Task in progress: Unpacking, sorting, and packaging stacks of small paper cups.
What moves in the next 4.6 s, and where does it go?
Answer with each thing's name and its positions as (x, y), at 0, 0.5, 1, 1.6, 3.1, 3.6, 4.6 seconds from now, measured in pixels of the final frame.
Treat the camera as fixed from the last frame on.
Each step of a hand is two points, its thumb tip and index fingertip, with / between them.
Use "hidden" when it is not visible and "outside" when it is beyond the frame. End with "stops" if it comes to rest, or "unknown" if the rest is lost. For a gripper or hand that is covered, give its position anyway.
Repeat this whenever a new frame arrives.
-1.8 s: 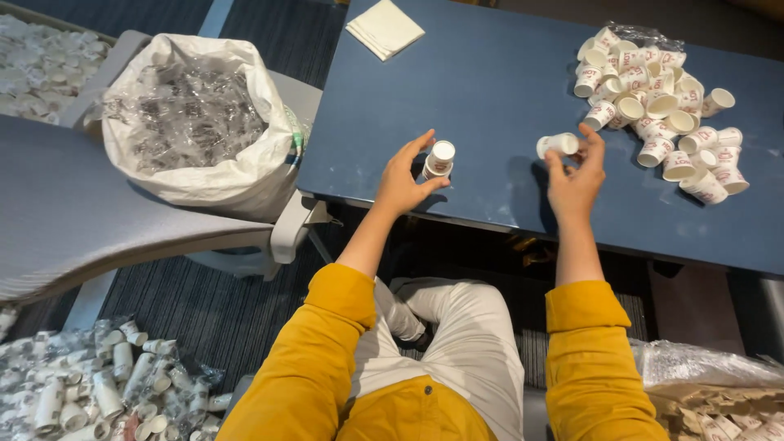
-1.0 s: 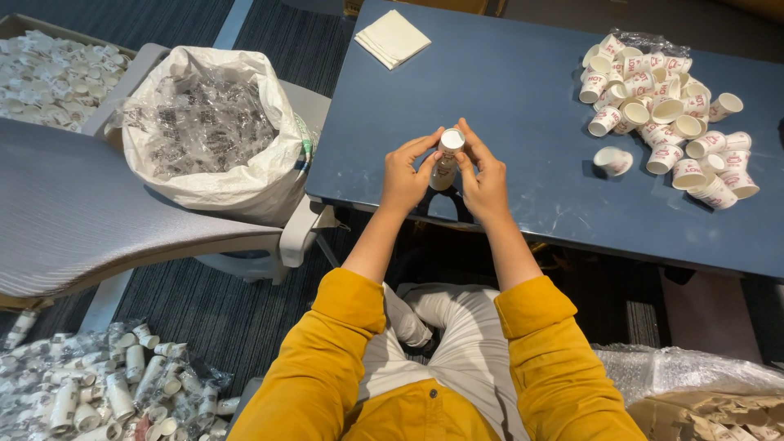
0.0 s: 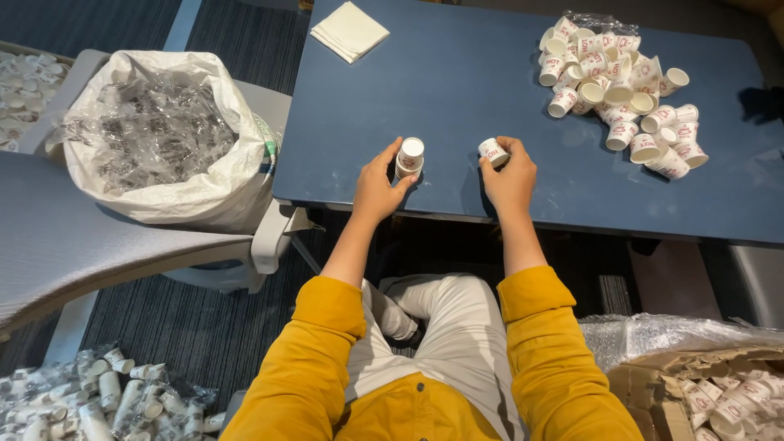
small white paper cup with red print: (494, 151) (450, 141) (423, 140) (418, 150) (425, 152) hidden hidden
small white paper cup with red print: hidden (590, 156) (590, 156) (590, 156) (451, 142) (426, 136) (424, 149)
left hand: (417, 177)/(399, 138) (419, 159)/(406, 130) (418, 144)/(422, 114) (401, 149)/(424, 128) (423, 162)/(417, 128) (419, 146)/(419, 122) (428, 179)/(418, 147)
right hand: (482, 157)/(500, 138) (442, 155)/(463, 127) (426, 153)/(436, 129) (425, 150)/(427, 131) (443, 149)/(458, 127) (431, 140)/(429, 120) (538, 115)/(563, 86)

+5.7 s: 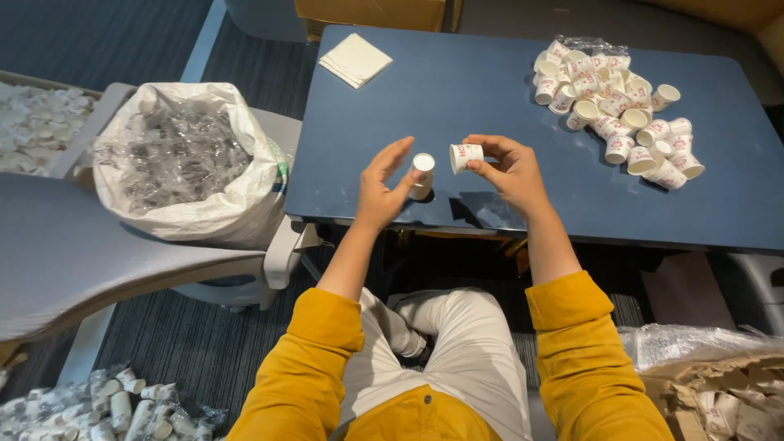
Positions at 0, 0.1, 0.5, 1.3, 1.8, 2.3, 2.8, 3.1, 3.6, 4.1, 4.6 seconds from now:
small white paper cup with red print: (466, 157) (448, 159) (414, 164) (425, 158) (421, 170) (419, 167) (419, 167) (419, 167) (419, 167) hidden hidden
small white paper cup with red print: (617, 148) (617, 148) (617, 148) (617, 148) (617, 148) (617, 148) (617, 148) (606, 149) (485, 165) (425, 157) (424, 152)
left hand: (421, 170)/(409, 139) (432, 175)/(427, 143) (415, 156)/(415, 143) (414, 167)/(419, 145) (415, 182)/(419, 156) (421, 196)/(397, 141) (417, 198)/(403, 154) (419, 200)/(404, 150) (424, 200)/(406, 147) (429, 171)/(423, 141) (419, 157)/(420, 144)
right hand: (470, 161)/(471, 138) (456, 159)/(454, 135) (423, 162)/(423, 143) (431, 168)/(424, 154) (422, 182)/(422, 163) (496, 179)/(520, 150) (590, 160)/(615, 148) (592, 163)/(615, 158) (487, 179)/(499, 155) (433, 167)/(435, 135) (429, 161)/(427, 142)

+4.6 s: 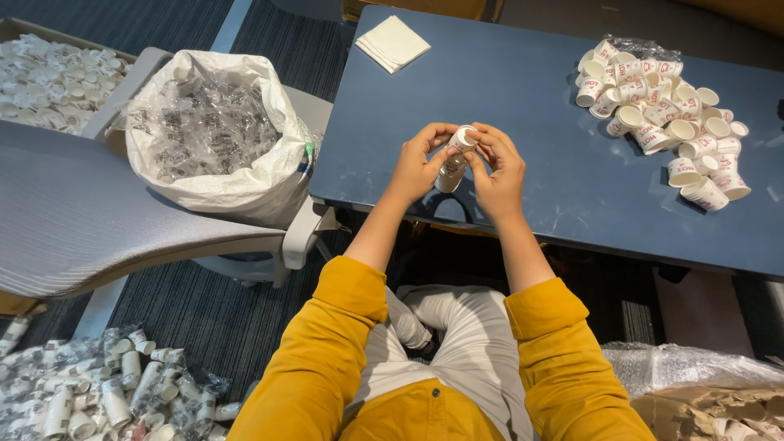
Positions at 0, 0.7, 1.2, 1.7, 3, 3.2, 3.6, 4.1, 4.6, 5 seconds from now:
small white paper cup with red print: (463, 140) (459, 155) (458, 152) (458, 152) (458, 152) (458, 152) (458, 152) (458, 152) hidden hidden
small white paper cup with red print: hidden hidden hidden hidden (606, 170) (634, 168) (621, 173) (621, 168) (479, 140) (464, 147)
left hand: (456, 146)/(458, 132) (459, 183)/(452, 153) (454, 186)/(447, 149) (457, 178)/(443, 142) (563, 175)/(560, 164) (557, 174)/(556, 164) (554, 178)/(550, 170) (556, 197)/(559, 177) (468, 147)/(471, 122) (459, 154)/(463, 128)
right hand: (466, 150)/(467, 130) (459, 170)/(462, 150) (493, 174)/(514, 141) (683, 195)/(722, 184) (587, 178)/(602, 163) (618, 169)/(636, 156) (600, 176)/(624, 161) (609, 169)/(635, 164) (493, 143)/(495, 116) (478, 152)/(477, 128)

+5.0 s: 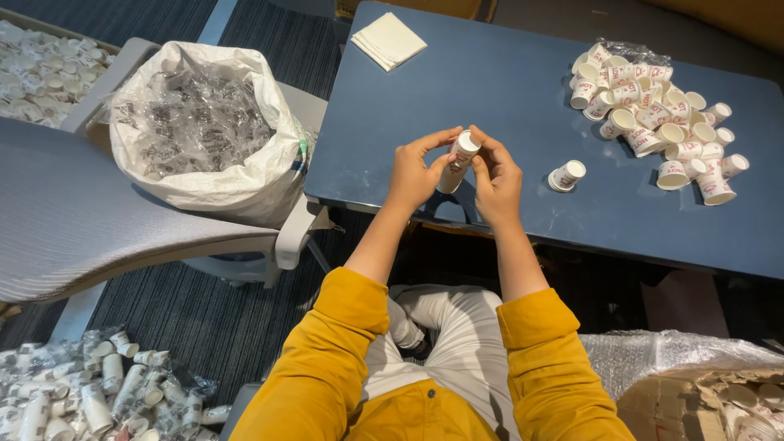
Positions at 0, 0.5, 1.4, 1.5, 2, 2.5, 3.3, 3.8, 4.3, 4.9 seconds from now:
small white paper cup with red print: (566, 175) (566, 175) (533, 187) (537, 188) (578, 206) (561, 187) (463, 152) stops
small white paper cup with red print: hidden hidden hidden (512, 192) (550, 186) (544, 171) (544, 171) (543, 172) (559, 174) (499, 152)
small white paper cup with red print: hidden hidden hidden hidden hidden hidden hidden hidden (522, 186) (579, 184)
left hand: (455, 155)/(459, 129) (454, 174)/(454, 137) (516, 195)/(517, 194) (511, 197)/(514, 197) (532, 186)/(528, 181) (538, 190)/(548, 167) (450, 163)/(465, 140) (472, 186)/(476, 168) (505, 190)/(508, 190) (481, 170)/(486, 165)
right hand: (474, 153)/(473, 129) (472, 170)/(477, 142) (526, 190)/(538, 169) (532, 188)/(543, 170) (570, 204)/(594, 189) (561, 193)/(578, 172) (465, 161)/(469, 138) (533, 172)/(552, 152) (555, 173)/(566, 159) (497, 163)/(520, 131)

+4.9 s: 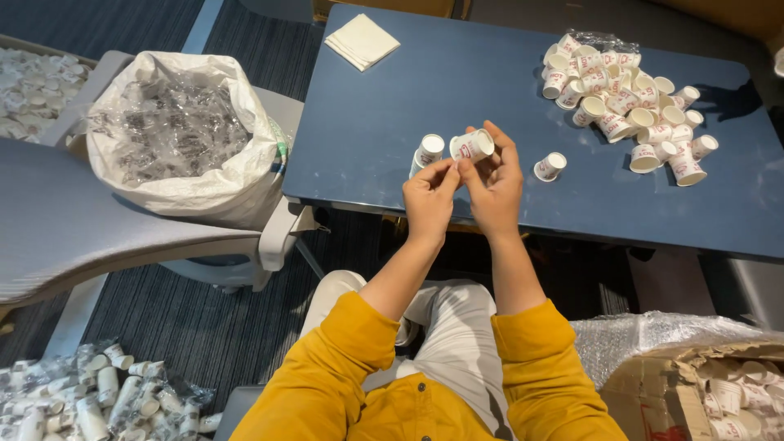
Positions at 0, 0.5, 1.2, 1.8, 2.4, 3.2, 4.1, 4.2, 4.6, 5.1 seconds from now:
small white paper cup with red print: (473, 146) (441, 135) (444, 122) stops
small white paper cup with red print: (550, 167) (550, 167) (550, 167) (527, 157) (520, 231) (514, 302) outside outside outside (551, 386)
small white paper cup with red print: hidden hidden hidden hidden hidden (421, 296) (568, 426) (582, 432) (544, 399) (435, 323)
left hand: (457, 164)/(461, 159) (429, 141)/(432, 122) (426, 175)/(420, 143) (447, 183)/(420, 144) (410, 255)/(425, 275) (418, 294)/(427, 285) (561, 437)/(555, 432) outside/(559, 435) (524, 412)/(532, 412) (447, 346)/(437, 343)
right hand: (471, 156)/(492, 124) (439, 146)/(448, 115) (472, 166)/(489, 135) (520, 166)/(536, 143) (429, 266)/(414, 273) (549, 293)/(525, 271) outside outside outside (526, 381)/(537, 377)

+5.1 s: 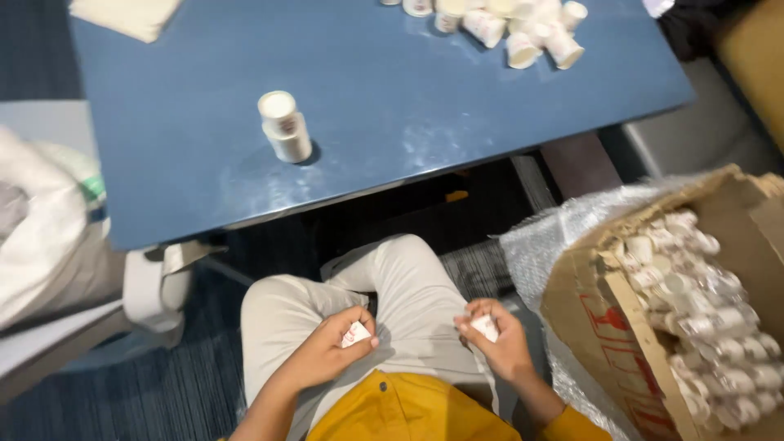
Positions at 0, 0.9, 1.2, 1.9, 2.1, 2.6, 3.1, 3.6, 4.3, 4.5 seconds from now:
small white paper cup with red print: (484, 327) (441, 76) (441, 76) (441, 76) (441, 76) (441, 76) (441, 73) (379, 56) (291, 108) (288, 111)
small white paper cup with red print: (355, 333) (262, 277) (264, 229) (290, 187) (268, 116) (280, 117) (285, 104) (285, 104) hidden hidden
left hand: (379, 340)/(369, 339) (267, 267)/(288, 256) (277, 224)/(293, 199) (301, 193)/(292, 168) (279, 128)/(270, 106) (282, 125)/(277, 113) (260, 154)/(249, 136) (254, 128)/(241, 105) (282, 123)/(278, 98) (273, 132)/(262, 99)
right hand: (464, 326)/(473, 319) (363, 158)/(367, 121) (296, 241)/(299, 194) (320, 187)/(321, 143) (302, 120)/(291, 72) (303, 119)/(287, 81) (425, 84)/(444, 51) (377, 69)/(394, 40) (301, 116)/(285, 94) (310, 121)/(300, 86)

